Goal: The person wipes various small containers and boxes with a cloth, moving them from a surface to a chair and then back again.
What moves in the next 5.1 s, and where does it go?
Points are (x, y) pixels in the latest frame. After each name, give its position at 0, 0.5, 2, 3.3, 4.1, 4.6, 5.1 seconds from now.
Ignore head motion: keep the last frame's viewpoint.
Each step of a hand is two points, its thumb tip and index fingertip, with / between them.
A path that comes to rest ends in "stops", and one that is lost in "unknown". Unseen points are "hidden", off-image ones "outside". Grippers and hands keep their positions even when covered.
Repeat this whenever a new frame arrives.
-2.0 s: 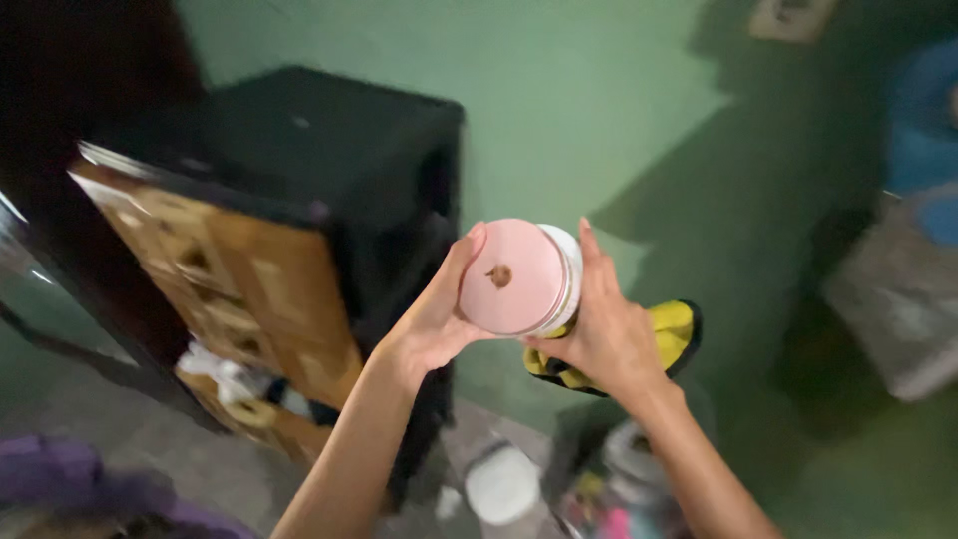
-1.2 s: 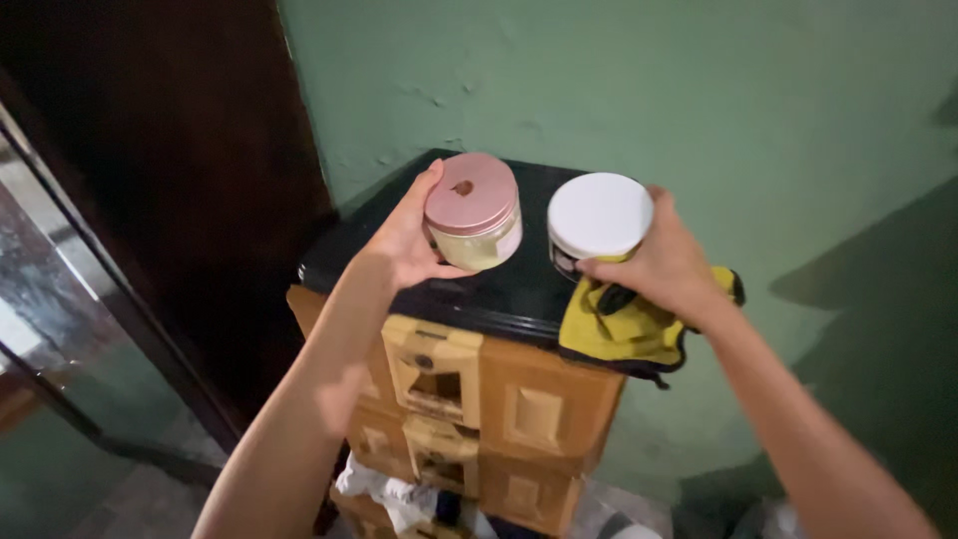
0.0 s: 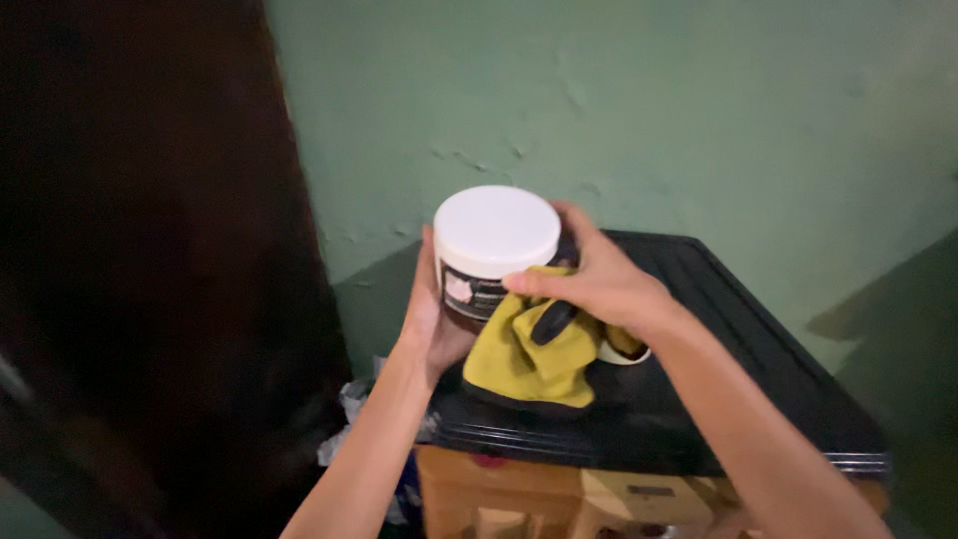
white tub with black label: (495, 252) (438, 325) (306, 348) (315, 369) (312, 276) (327, 318) (339, 331)
yellow cloth with black trim: (534, 347) (444, 253) (320, 296) (318, 298) (360, 229) (338, 275) (349, 267)
left hand: (426, 227)/(504, 224) (390, 286)/(441, 266) (288, 351)/(301, 323) (366, 394)/(284, 372) (342, 296)/(288, 275) (317, 312)/(301, 296) (335, 344)/(287, 325)
right hand: (509, 284)/(540, 203) (446, 314)/(428, 270) (362, 262)/(334, 234) (313, 331)/(312, 258) (337, 264)/(343, 217) (324, 287)/(342, 251) (329, 262)/(342, 239)

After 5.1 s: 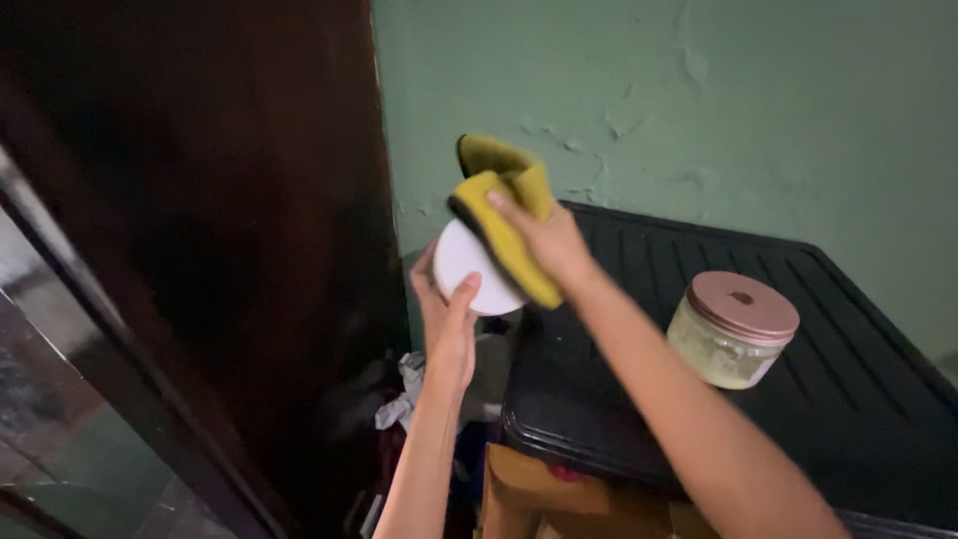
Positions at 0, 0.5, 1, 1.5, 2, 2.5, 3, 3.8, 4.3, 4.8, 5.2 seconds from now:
white tub with black label: (477, 266) (486, 210) (452, 209) (444, 261) (385, 254) (470, 213) (460, 201) (503, 196) (627, 234) (624, 234) (606, 217)
yellow cloth with black trim: (504, 210) (547, 203) (490, 202) (473, 229) (425, 243) (529, 233) (493, 227) (552, 250) (798, 279) (741, 268) (701, 244)
left hand: (473, 276)/(434, 248) (467, 226)/(453, 210) (450, 227)/(432, 214) (456, 263)/(423, 237) (402, 264)/(440, 233) (441, 230)/(413, 222) (441, 229)/(418, 224) (479, 184)/(456, 189) (614, 202)/(594, 214) (609, 200)/(574, 215) (622, 244)/(571, 199)
right hand: (492, 199)/(504, 183) (526, 207)/(521, 193) (486, 230)/(509, 182) (454, 239)/(482, 176) (411, 306)/(405, 222) (524, 192)/(494, 195) (480, 211)/(498, 186) (542, 216)/(553, 205) (775, 239)/(773, 216) (741, 257)/(746, 234) (707, 253)/(699, 237)

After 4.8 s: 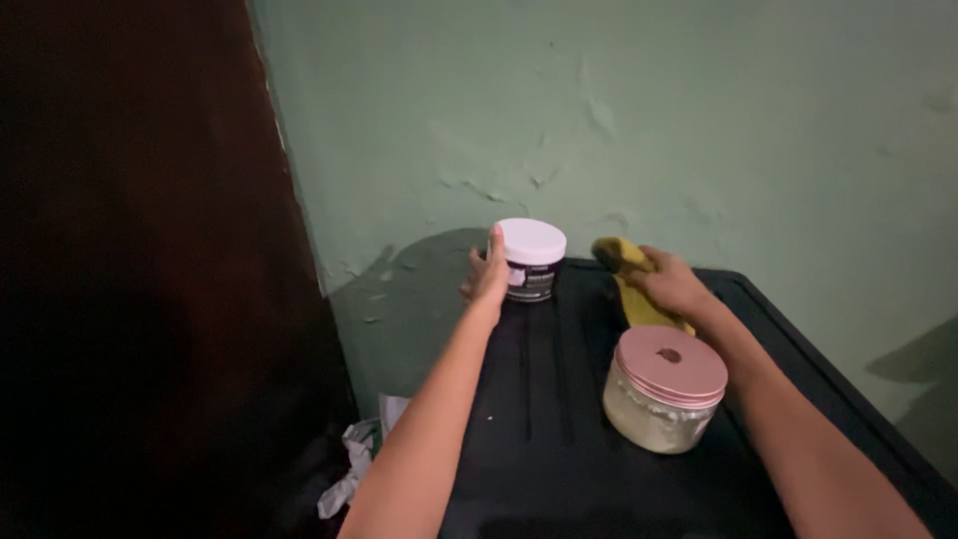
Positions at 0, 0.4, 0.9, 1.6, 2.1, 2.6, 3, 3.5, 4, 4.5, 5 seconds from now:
glass jar with pink lid: (663, 388) (663, 388) (663, 388) (608, 367) (307, 419) (185, 452) (224, 435) (272, 454) (240, 454) (264, 484) (322, 471)
white tub with black label: (527, 259) (508, 243) (583, 228) stops
yellow cloth with black trim: (635, 284) (593, 265) (706, 299) (709, 382) (269, 461) (247, 433) (189, 411) (343, 399) (365, 388) (385, 440) (366, 500)
left hand: (498, 230)/(472, 247) (521, 272)/(466, 231) (580, 267)/(509, 214) (593, 372)/(594, 303) (333, 414)/(311, 359) (200, 464)/(193, 386) (226, 436)/(232, 388) (233, 451)/(258, 395) (212, 461)/(224, 390) (253, 517)/(276, 405) (260, 488)/(335, 388)
right hand: (632, 274)/(636, 250) (598, 274)/(591, 258) (685, 273)/(694, 275) (692, 376)/(689, 345) (249, 489)/(274, 390) (248, 376)/(249, 349) (156, 472)/(191, 388) (319, 344)/(331, 357) (357, 337)/(354, 339) (341, 343)/(385, 323) (345, 431)/(380, 387)

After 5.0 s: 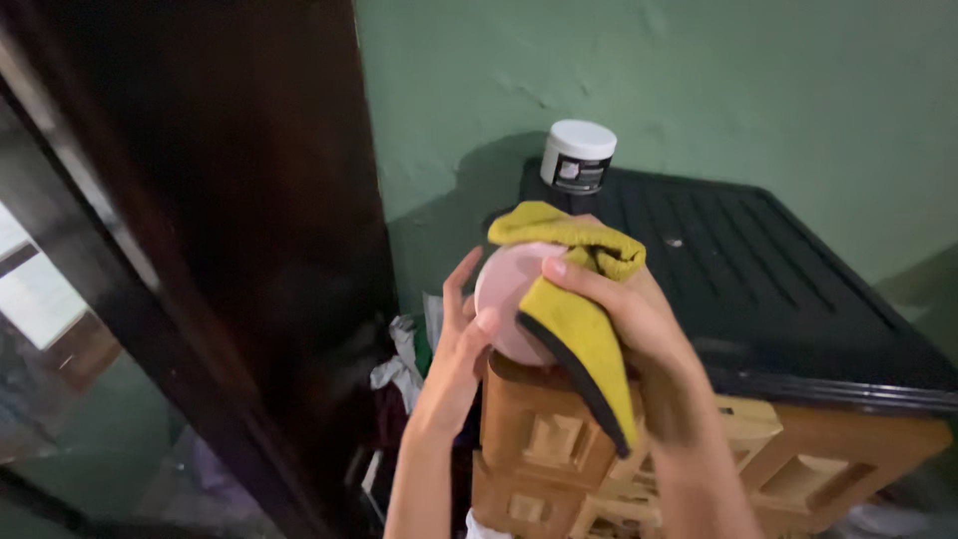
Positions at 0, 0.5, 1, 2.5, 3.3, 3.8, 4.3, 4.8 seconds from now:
glass jar with pink lid: (519, 302) (530, 286) (536, 281) (545, 220) (600, 219) (625, 113) (612, 128) (602, 116)
yellow cloth with black trim: (576, 307) (580, 323) (656, 252) (568, 271) (635, 287) (653, 198) (633, 205) (629, 217)
left hand: (491, 313)/(476, 257) (530, 301)/(490, 263) (519, 299)/(495, 264) (521, 233)/(501, 179) (571, 205)/(579, 184) (584, 63)/(592, 89) (610, 89)/(578, 126) (616, 121)/(561, 101)
right hand: (564, 252)/(555, 230) (567, 277)/(599, 226) (671, 200)/(651, 198) (641, 216)/(647, 194) (668, 209)/(609, 215) (641, 144)/(639, 116) (631, 151)/(633, 149) (623, 162)/(626, 167)

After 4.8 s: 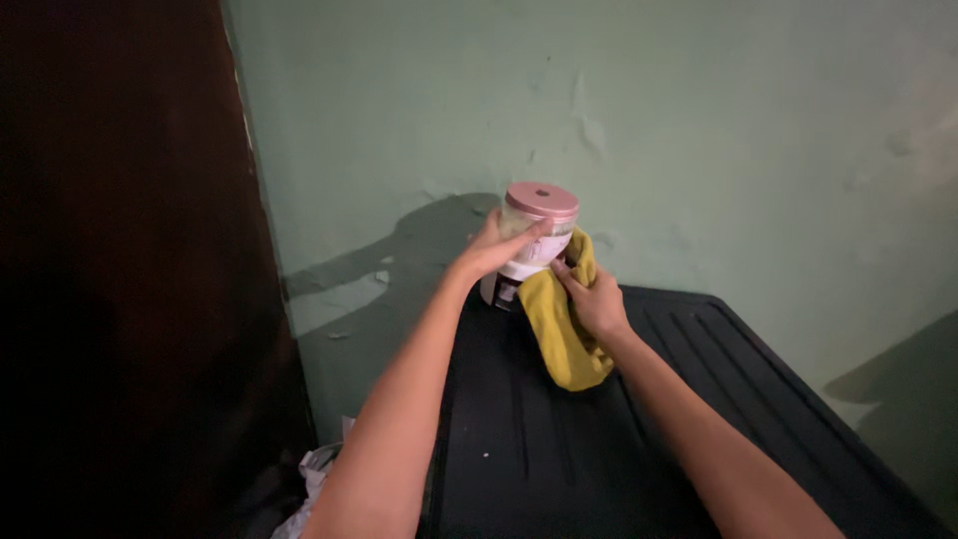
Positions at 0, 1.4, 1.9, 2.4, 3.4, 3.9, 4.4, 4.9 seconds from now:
yellow cloth with black trim: (566, 322) outside outside hidden hidden hidden hidden hidden
left hand: (546, 229)/(503, 209) outside outside unknown
right hand: (555, 267)/(563, 272) outside unknown

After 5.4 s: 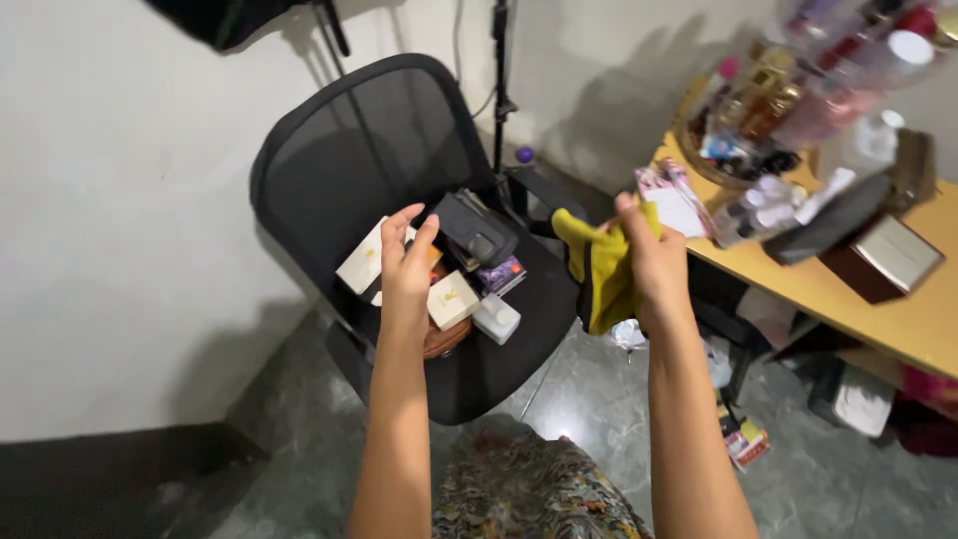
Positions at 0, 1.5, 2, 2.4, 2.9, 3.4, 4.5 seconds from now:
yellow cloth with black trim: (605, 266) (537, 375) (523, 370) (566, 297) (835, 217) (851, 198) outside
square cream box with gold logo: (451, 299) (472, 304) (482, 322) (514, 239) (798, 117) (867, 130) (820, 130)
white square plastic bottle: (868, 145) (868, 145) (868, 145) (868, 145) (868, 145) (833, 144) outside
left hand: (433, 220)/(421, 206) (487, 330)/(454, 287) (486, 324)/(472, 324) (508, 240)/(509, 242) (773, 111)/(774, 116) (838, 131)/(825, 141) (784, 127)/(780, 130)
right hand: (624, 202)/(607, 229) (507, 349)/(537, 324) (496, 338)/(537, 291) (549, 250)/(570, 235) (849, 155)/(858, 168) (831, 152)/(853, 158) outside

